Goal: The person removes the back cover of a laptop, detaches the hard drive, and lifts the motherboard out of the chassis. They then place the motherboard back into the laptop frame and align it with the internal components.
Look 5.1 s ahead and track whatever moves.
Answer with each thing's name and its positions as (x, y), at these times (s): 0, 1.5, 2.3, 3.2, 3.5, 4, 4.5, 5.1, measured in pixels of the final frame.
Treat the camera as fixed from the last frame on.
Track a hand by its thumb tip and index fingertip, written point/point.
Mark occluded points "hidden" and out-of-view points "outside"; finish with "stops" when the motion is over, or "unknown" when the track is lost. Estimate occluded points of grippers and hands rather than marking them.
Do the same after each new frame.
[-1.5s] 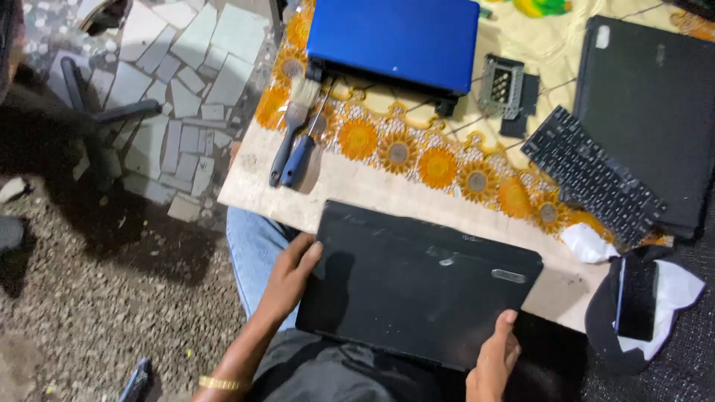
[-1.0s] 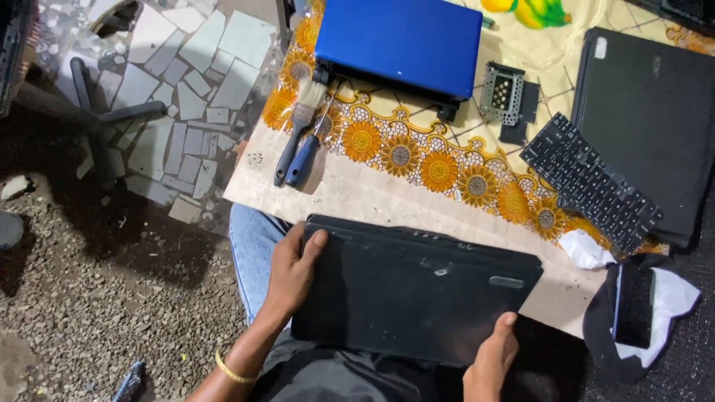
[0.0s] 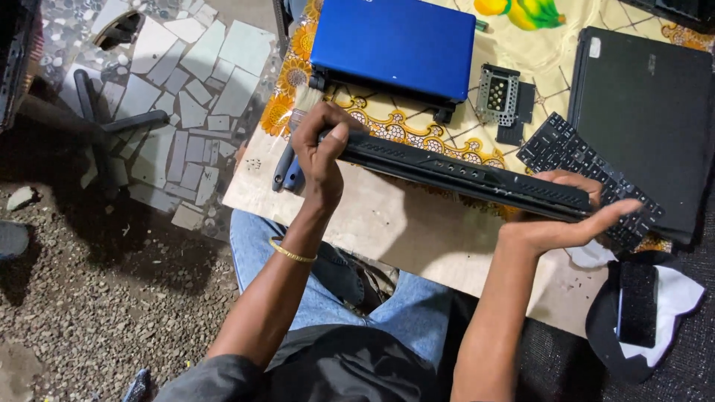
black Acer laptop: (460, 175) (445, 191) (403, 223) (404, 212) stops
perforated metal hard drive caddy: (497, 94) (497, 94) (497, 94) (497, 94) (496, 93) (516, 77) (374, 277) (314, 240)
left hand: (342, 129)/(355, 134) (420, 186)/(435, 169) (368, 280)/(380, 271) (349, 310)/(350, 308) (346, 302)/(340, 307) (334, 290)/(333, 298) (332, 273)/(324, 235) (285, 229)/(300, 214)
right hand: (634, 211)/(566, 196) (455, 211)/(452, 176) (393, 285)/(390, 277) (478, 214)/(476, 214) (501, 90)/(512, 74) (499, 84)/(526, 72) (406, 261)/(391, 261) (502, 254)/(494, 247)

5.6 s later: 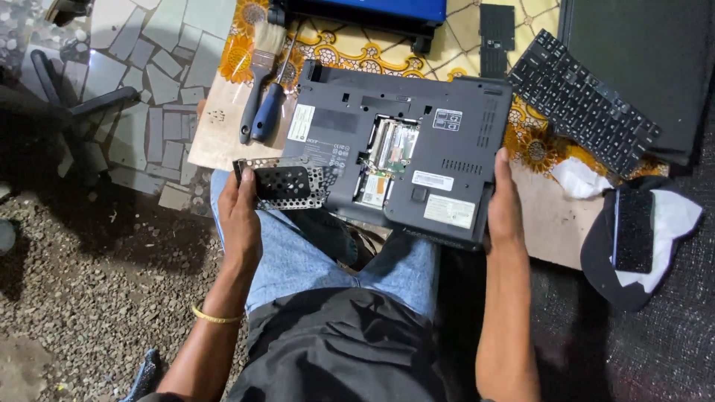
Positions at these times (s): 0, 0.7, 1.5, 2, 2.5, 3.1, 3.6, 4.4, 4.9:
black Acer laptop: (397, 154) (401, 203) (395, 205) (390, 181) (392, 163) (395, 157) stops
perforated metal hard drive caddy: (281, 184) (275, 170) (380, 70) (395, 64) (282, 187) (289, 236) (288, 233) (293, 225) (289, 221)
left hand: (248, 167)/(266, 167) (243, 172)/(255, 178) (350, 48)/(349, 74) (374, 37)/(364, 61) (255, 201)/(237, 172) (276, 267)/(254, 250) (275, 262)/(251, 245) (281, 250)/(255, 237) (278, 243)/(254, 229)
right hand: (490, 146)/(474, 161) (466, 218)/(463, 210) (371, 293)/(345, 292) (398, 259)/(341, 263) (373, 230)/(313, 229) (377, 234)/(325, 243) (375, 235)/(323, 240) (374, 234)/(326, 247) (366, 234)/(323, 246)

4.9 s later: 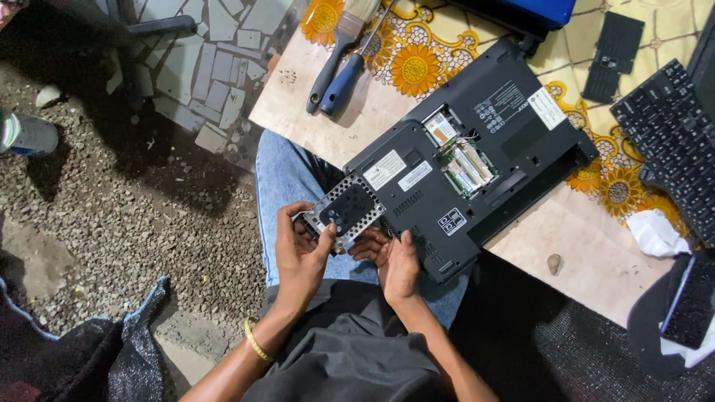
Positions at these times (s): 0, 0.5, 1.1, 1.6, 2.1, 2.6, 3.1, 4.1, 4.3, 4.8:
perforated metal hard drive caddy: (345, 210) (344, 211) (344, 210) (330, 222) (350, 229) (340, 221) (342, 211) stops
left hand: (324, 226)/(303, 205) (322, 227)/(306, 204) (322, 227)/(305, 203) (313, 238)/(305, 221) (315, 250)/(305, 231) (311, 239)/(306, 222) (306, 224)/(302, 209) (312, 228)/(312, 213) (309, 223)/(312, 209) (314, 220)/(314, 209)
right hand: (410, 235)/(362, 234) (404, 235)/(366, 234) (402, 234)/(363, 235) (412, 234)/(363, 230) (352, 230)/(342, 226) (331, 218)/(343, 233) (340, 227)/(348, 243) (357, 240)/(349, 246) (379, 254)/(371, 245) (415, 178)/(440, 152)

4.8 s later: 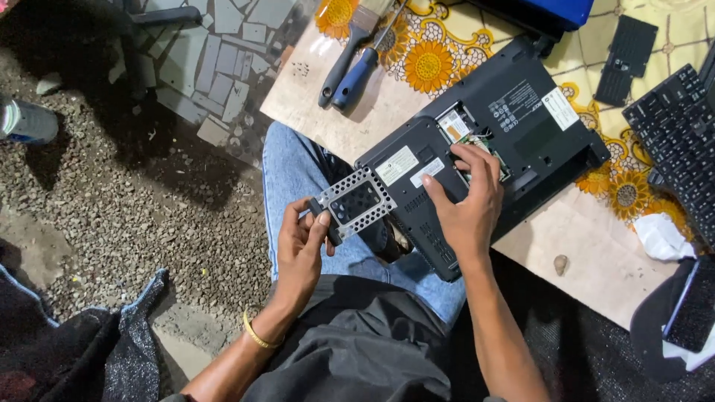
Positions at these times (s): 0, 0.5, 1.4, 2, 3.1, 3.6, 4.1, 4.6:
perforated metal hard drive caddy: (354, 203) (354, 206) (353, 207) (354, 205) (340, 231) (345, 221) (345, 212) (356, 208)
left hand: (323, 215)/(322, 204) (323, 222)/(324, 214) (323, 216)/(326, 207) (323, 215)/(323, 205) (311, 264)/(315, 255) (292, 254)/(299, 231) (327, 233)/(317, 205) (341, 228)/(333, 200)
right hand: (425, 175)/(451, 150) (425, 177)/(453, 151) (428, 186)/(452, 152) (437, 177)/(455, 142) (437, 181)/(452, 148) (371, 229)/(392, 215) (444, 217)/(451, 205) (486, 187)/(498, 180)

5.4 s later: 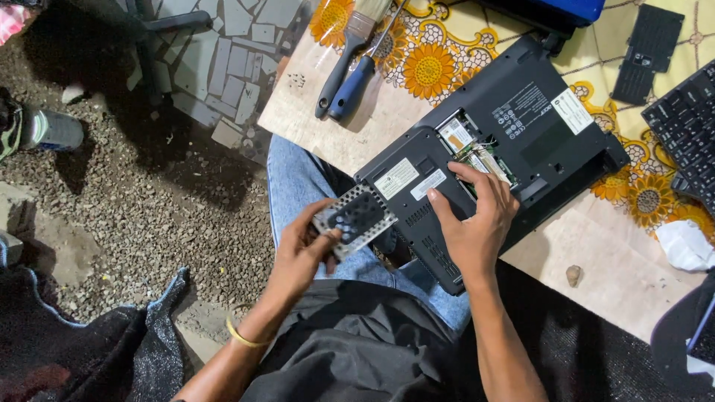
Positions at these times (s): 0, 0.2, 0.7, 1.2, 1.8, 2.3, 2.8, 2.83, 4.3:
black Acer laptop: (487, 164) (485, 165) (481, 170) (485, 168) (486, 172) (485, 176) (486, 174) (490, 171) (476, 174)
perforated metal hard drive caddy: (355, 220) (360, 216) (365, 211) (376, 212) (381, 217) (385, 220) hidden hidden (378, 194)
left hand: (337, 230)/(336, 203) (346, 225)/(346, 199) (361, 213)/(351, 183) (352, 196)/(333, 139) (361, 178)/(384, 153) (378, 168)/(391, 166) (385, 161)/(394, 156) (384, 161)/(395, 154) (375, 189)/(374, 214)

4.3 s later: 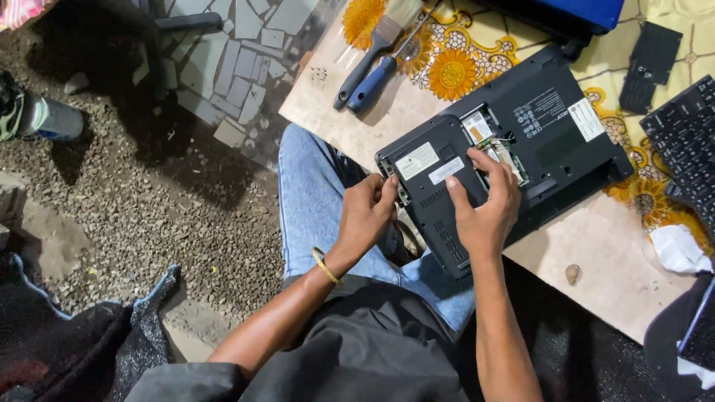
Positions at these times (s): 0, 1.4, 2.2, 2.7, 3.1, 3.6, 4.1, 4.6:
black Acer laptop: (497, 160) (491, 162) (491, 162) (474, 138) (484, 157) stops
perforated metal hard drive caddy: (394, 183) (395, 204) (396, 209) hidden hidden hidden hidden hidden
green motherboard in bottom casing: hidden hidden hidden (509, 160) (546, 162) (646, 213) (659, 250) (656, 265)
left hand: (392, 178)/(389, 203) (403, 179)/(391, 154) (408, 169)/(398, 162) (413, 170)/(424, 165) (454, 190)/(473, 180) (566, 315)/(599, 298) (634, 391)/(670, 376) (494, 267)/(502, 259)
right hand: (450, 178)/(469, 153) (483, 250)/(508, 234) (435, 268)/(504, 235) (472, 265)/(515, 234) (490, 262)/(519, 229) (657, 328)/(611, 272) outside/(664, 390) (684, 361)/outside

